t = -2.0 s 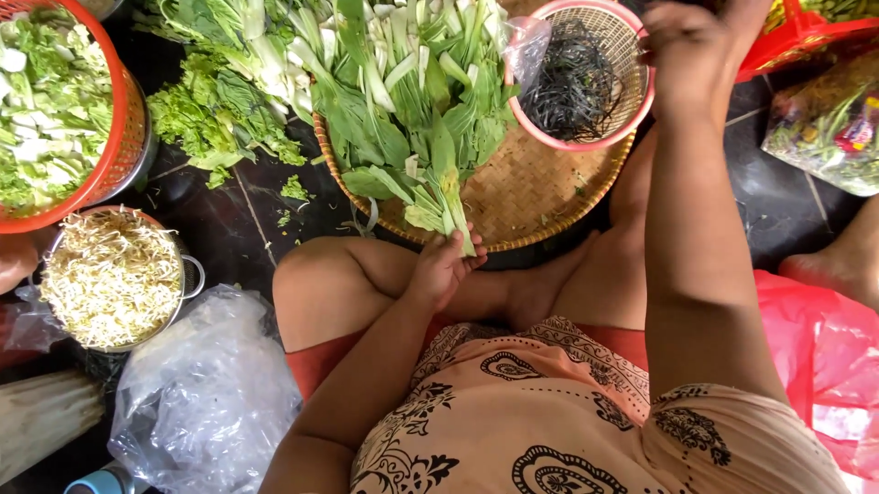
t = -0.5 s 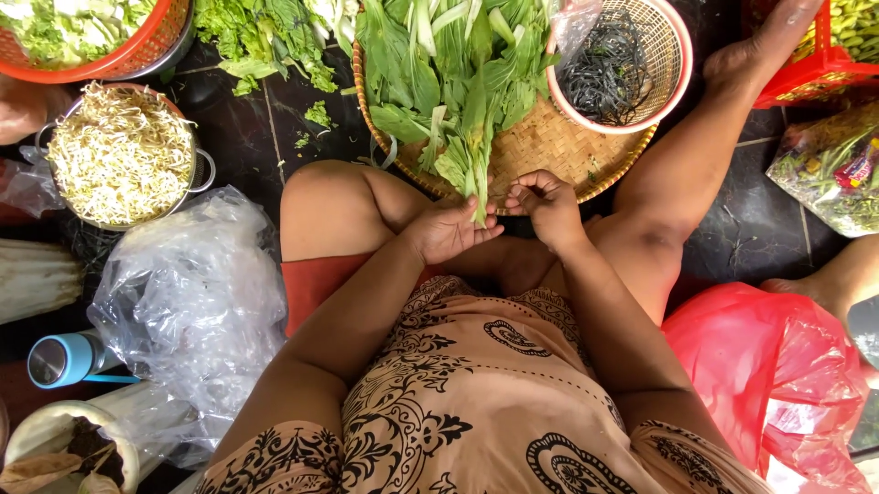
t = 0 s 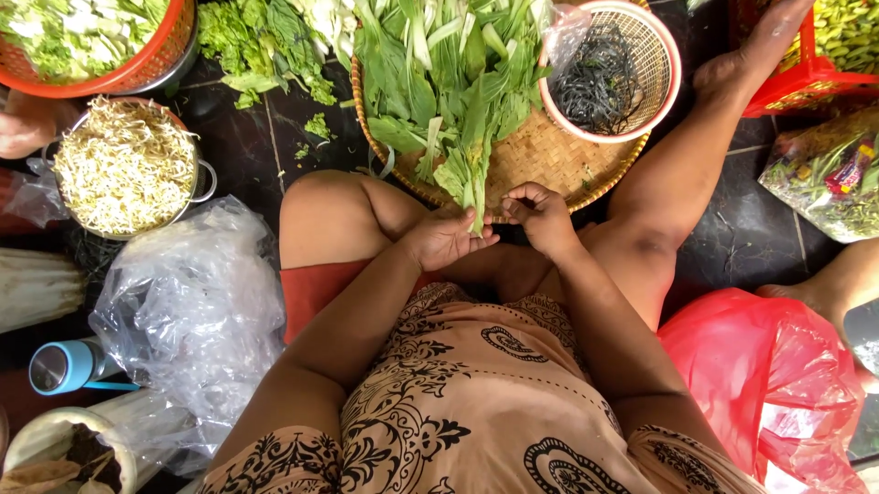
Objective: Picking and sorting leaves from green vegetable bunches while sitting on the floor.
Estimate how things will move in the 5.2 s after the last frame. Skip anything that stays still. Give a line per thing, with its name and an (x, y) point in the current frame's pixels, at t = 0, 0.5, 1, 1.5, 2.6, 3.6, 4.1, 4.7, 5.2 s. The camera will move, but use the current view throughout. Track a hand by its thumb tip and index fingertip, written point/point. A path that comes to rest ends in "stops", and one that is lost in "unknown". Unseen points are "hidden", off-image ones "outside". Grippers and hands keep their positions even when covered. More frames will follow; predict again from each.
bunch of leafy greens: (468, 176) (477, 182) (475, 180) (510, 177) (510, 178) (482, 161) (498, 161) (500, 173) (496, 175)
left hand: (474, 210)/(479, 214) (482, 215)/(489, 219) (475, 213)/(464, 212) (485, 231)/(481, 220) (486, 237)/(474, 240) (469, 208)/(456, 189) (484, 195)/(483, 189) (484, 196)/(483, 203) (465, 184)/(471, 188)
right hand: (506, 202)/(507, 199) (508, 187)/(505, 186) (482, 208)/(482, 204) (473, 200)/(472, 197) (476, 217)/(481, 224) (481, 208)/(483, 203) (492, 184)/(487, 187) (491, 196)/(492, 197) (505, 199)/(506, 196)

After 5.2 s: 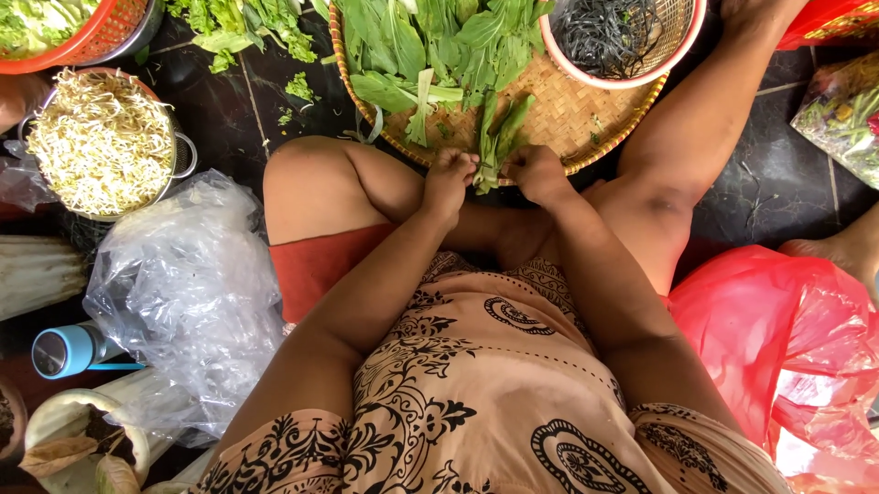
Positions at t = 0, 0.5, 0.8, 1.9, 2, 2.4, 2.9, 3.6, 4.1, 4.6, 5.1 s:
bunch of leafy greens: (496, 143) (489, 146) (488, 141) (489, 142) (487, 141) (485, 141) (486, 139) (486, 144) (488, 145) (488, 141) outside
left hand: (462, 154)/(470, 159) (481, 161)/(484, 165) (493, 175)/(493, 173) (477, 166)/(478, 172) (479, 166)/(477, 169) (480, 166)/(479, 171) (475, 173)/(458, 148) (482, 172)/(484, 171) (492, 175)/(482, 178) (483, 176)/(483, 179) (487, 151)/(485, 147)
right hand: (506, 168)/(507, 165) (513, 177)/(520, 176) (508, 168)/(511, 170) (488, 177)/(486, 169) (487, 176)/(487, 168) (484, 179)/(486, 169) (479, 170)/(492, 169) (491, 172)/(487, 174) (507, 170)/(504, 168) (496, 179)/(509, 171) (558, 2)/outside

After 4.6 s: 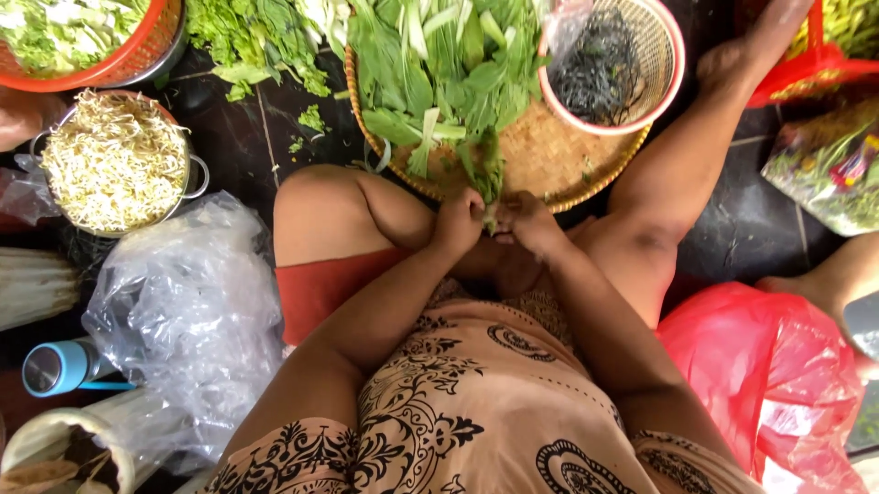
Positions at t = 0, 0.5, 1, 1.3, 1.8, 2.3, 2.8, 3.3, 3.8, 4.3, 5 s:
bunch of leafy greens: (486, 172) (535, 25) hidden hidden hidden hidden hidden hidden hidden hidden hidden
bunch of bok choy leaves: hidden hidden hidden (394, 125) (417, 132) (407, 129) (471, 46) (502, 125) (463, 125) (474, 125) (419, 144)
left hand: (481, 204)/(480, 207) (486, 181)/(484, 177) (505, 196)/(506, 194) (521, 228)/(527, 222) (518, 218)/(517, 225) (511, 219)/(508, 229) (464, 151)/(479, 152) (469, 150)/(475, 160) (480, 151)/(478, 151) (471, 150)/(478, 150) (435, 146)/(454, 143)
right hand: (494, 208)/(506, 200) (559, 52)/(563, 27) unknown

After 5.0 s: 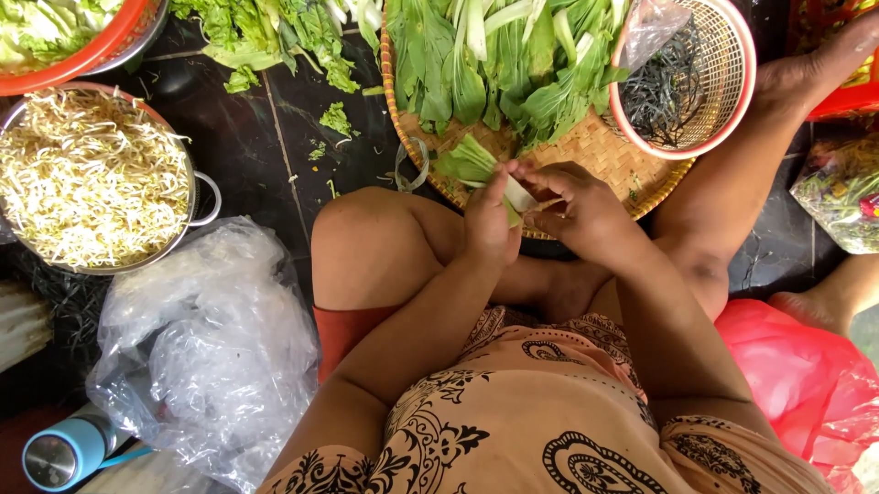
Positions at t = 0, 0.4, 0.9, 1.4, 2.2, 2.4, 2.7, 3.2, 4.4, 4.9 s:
bunch of bok choy leaves: (483, 172) (483, 167) (481, 149) (472, 179) (489, 156) (470, 156) (484, 116) (460, 90) (456, 96) (408, 121)
left hand: (494, 169)/(513, 165) (492, 166)/(513, 154) (499, 168)/(510, 152) (525, 174)/(535, 178) (521, 170)/(529, 177) (509, 161)/(517, 164) (517, 137)/(521, 155) (477, 115)/(503, 128) (477, 113)/(484, 131) (441, 117)/(452, 119)
right hand: (533, 216)/(527, 172) (547, 192)/(545, 183) (520, 213)/(530, 197) (536, 204)/(527, 193) (519, 208)/(529, 204) (558, 155)/(537, 156) (568, 65)/(561, 54) outside (490, 90)/(486, 124) (522, 18)/outside

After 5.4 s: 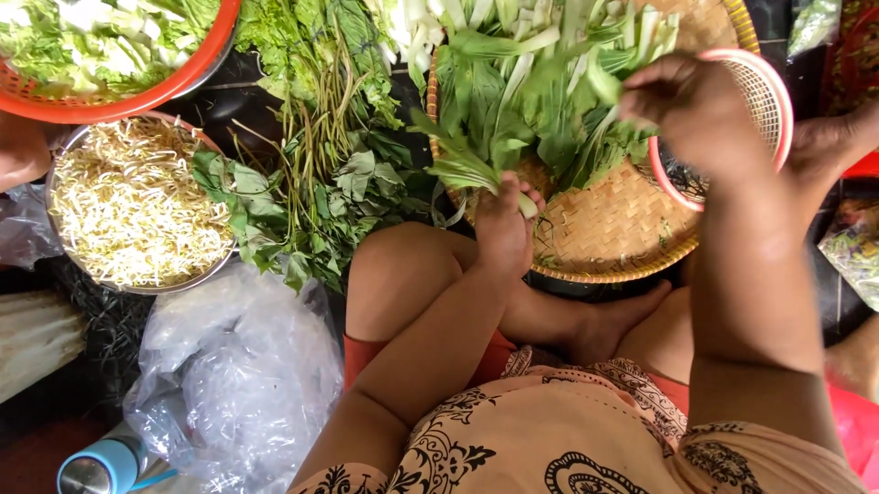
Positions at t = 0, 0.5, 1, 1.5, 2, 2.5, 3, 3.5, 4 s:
bunch of bok choy leaves: (474, 170) (488, 165) (471, 165) (512, 164) (565, 203) (584, 214) (582, 219) (569, 200) (613, 185)
left hand: (506, 177)/(514, 179) (507, 179)/(508, 182) (495, 175)/(504, 177) (529, 184)/(537, 184) (572, 223)/(557, 229) (592, 251)/(565, 235) (566, 244)/(567, 246) (558, 233)/(562, 243) (597, 231)/(601, 221)
right hand: (624, 112)/(619, 100) (534, 190)/(526, 195) (552, 59)/(550, 53) (561, 197)/(552, 188) (577, 258)/(579, 236) (577, 256)/(580, 247) (595, 261)/(585, 253) (734, 116)/(741, 109) (727, 185)/(725, 177)

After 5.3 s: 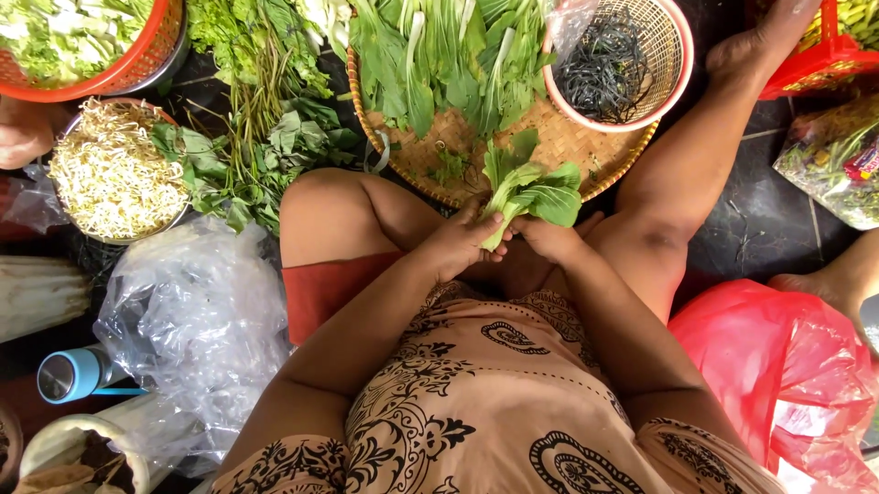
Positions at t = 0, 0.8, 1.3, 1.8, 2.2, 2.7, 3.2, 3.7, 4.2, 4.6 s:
bunch of bok choy leaves: (525, 192) (492, 182) (489, 169) (481, 174) (481, 171) (491, 174) (503, 179) (499, 177) stops
left hand: (501, 211)/(494, 197) (480, 208)/(479, 202) (477, 213)/(486, 194) (487, 209)/(470, 185) (482, 204)/(467, 184) (475, 195)/(470, 183) (496, 203)/(486, 193) (488, 203)/(483, 202) (476, 197)/(465, 191) (494, 214)/(490, 210)
right hand: (503, 214)/(501, 223) (505, 223)/(494, 210) (487, 207)/(484, 212) (480, 203)/(494, 195) (481, 208)/(480, 202) (496, 197)/(493, 197) (506, 195)/(509, 196) (497, 201)/(501, 199) (511, 189)/(508, 190) (510, 187)/(513, 189)

